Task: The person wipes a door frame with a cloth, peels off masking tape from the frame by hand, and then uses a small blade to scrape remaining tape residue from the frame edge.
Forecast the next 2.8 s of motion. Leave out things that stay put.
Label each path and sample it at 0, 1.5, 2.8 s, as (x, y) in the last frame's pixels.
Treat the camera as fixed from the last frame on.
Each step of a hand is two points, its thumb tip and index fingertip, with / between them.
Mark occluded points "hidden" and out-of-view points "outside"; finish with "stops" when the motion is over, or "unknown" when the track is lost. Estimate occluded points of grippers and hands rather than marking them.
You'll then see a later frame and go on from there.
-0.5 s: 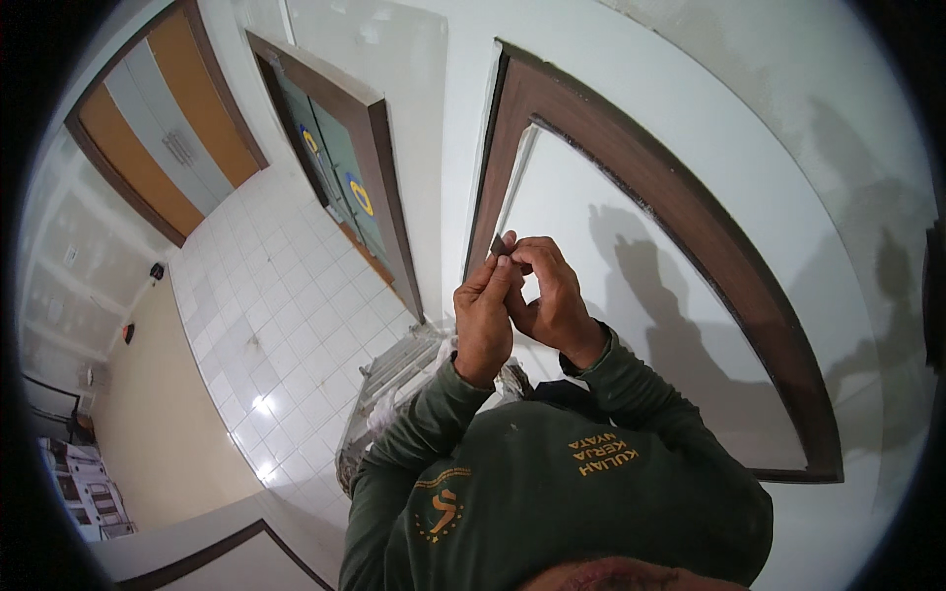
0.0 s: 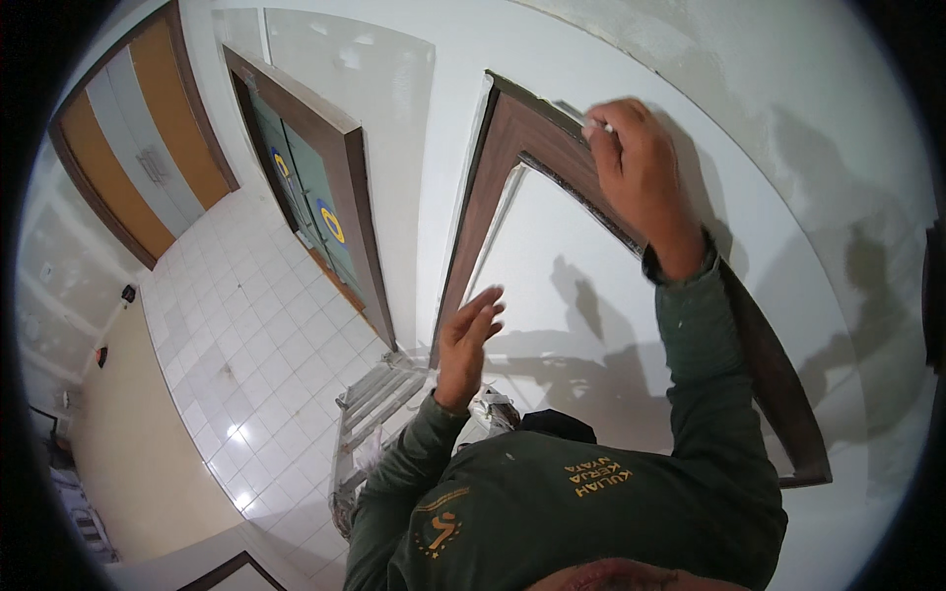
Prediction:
small metal blade: (587, 121) (559, 95) (555, 92)
left hand: (487, 310)/(494, 290) (429, 389)/(433, 384) (433, 389)/(436, 385)
right hand: (595, 131)/(594, 124) (581, 88)/(579, 90) (575, 86)/(566, 85)

